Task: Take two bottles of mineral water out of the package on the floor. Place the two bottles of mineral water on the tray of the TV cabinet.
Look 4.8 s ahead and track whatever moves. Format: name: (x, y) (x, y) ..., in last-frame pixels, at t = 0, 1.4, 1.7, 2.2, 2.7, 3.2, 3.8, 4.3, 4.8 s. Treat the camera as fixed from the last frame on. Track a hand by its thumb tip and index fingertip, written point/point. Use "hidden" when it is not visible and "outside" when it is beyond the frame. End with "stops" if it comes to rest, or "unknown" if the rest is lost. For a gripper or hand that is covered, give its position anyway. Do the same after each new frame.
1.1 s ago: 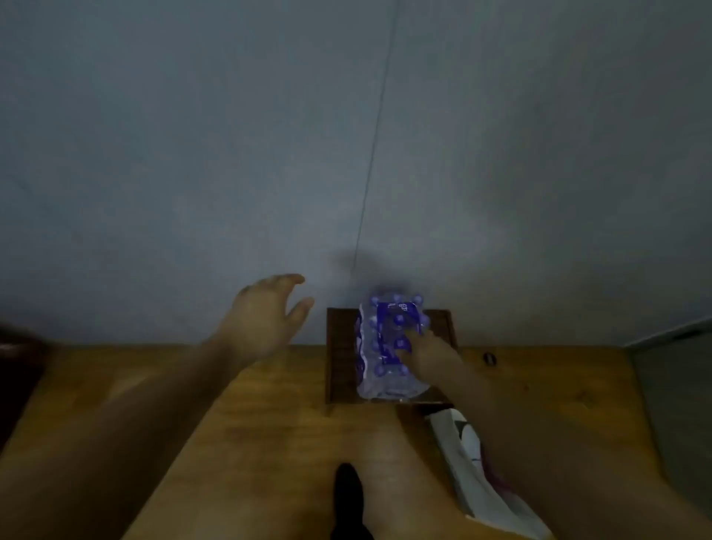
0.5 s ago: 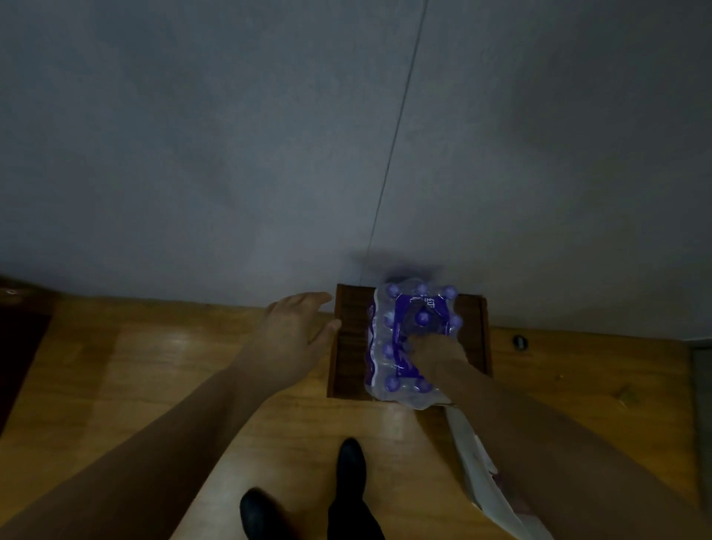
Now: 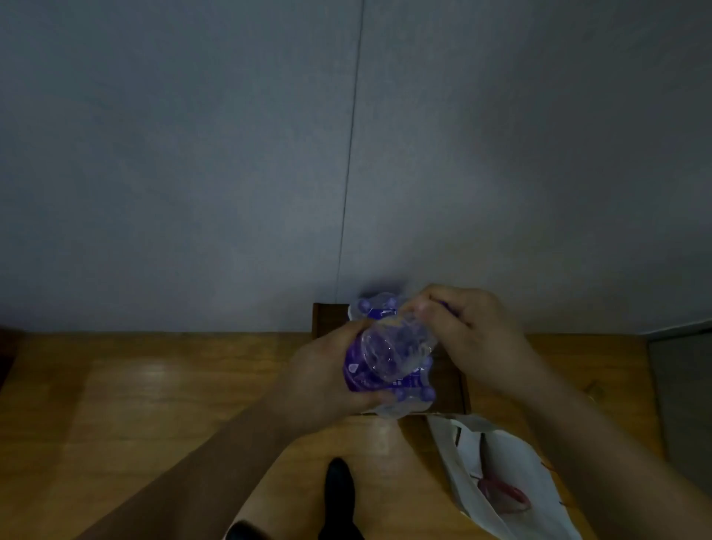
purple-label water bottle: (386, 352) outside hidden hidden hidden hidden hidden outside outside
purple-label water bottle: hidden (6, 440) hidden hidden hidden hidden hidden outside outside
left hand: (401, 400)/(390, 328) outside unknown
right hand: (421, 294)/(404, 313) (24, 273)/outside unknown

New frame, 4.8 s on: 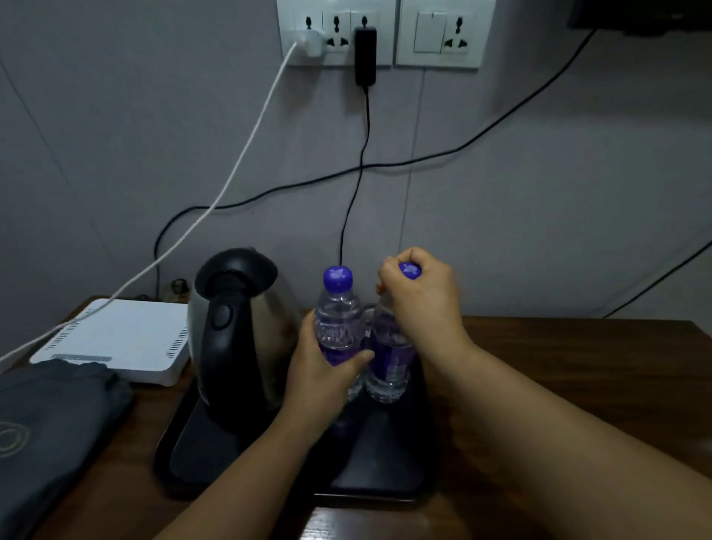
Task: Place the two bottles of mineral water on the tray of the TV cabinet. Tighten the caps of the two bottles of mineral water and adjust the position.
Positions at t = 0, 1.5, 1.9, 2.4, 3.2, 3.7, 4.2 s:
purple-label water bottle: (340, 336) (333, 364) (332, 359) (333, 370) (332, 355) (333, 352) (335, 347)
purple-label water bottle: (392, 342) (386, 359) (385, 359) (386, 359) (383, 355) (384, 353) (385, 348)
left hand: (366, 358)/(340, 316) (365, 296)/(342, 279) (353, 298)/(350, 267) (350, 313)/(361, 275) (336, 288)/(356, 264) (341, 298)/(358, 240) (348, 312)/(330, 273)
right hand: (385, 264)/(390, 278) (374, 292)/(399, 274) (383, 289)/(380, 269) (386, 289)/(379, 267) (388, 286)/(376, 262) (390, 289)/(378, 256) (387, 346)/(396, 298)

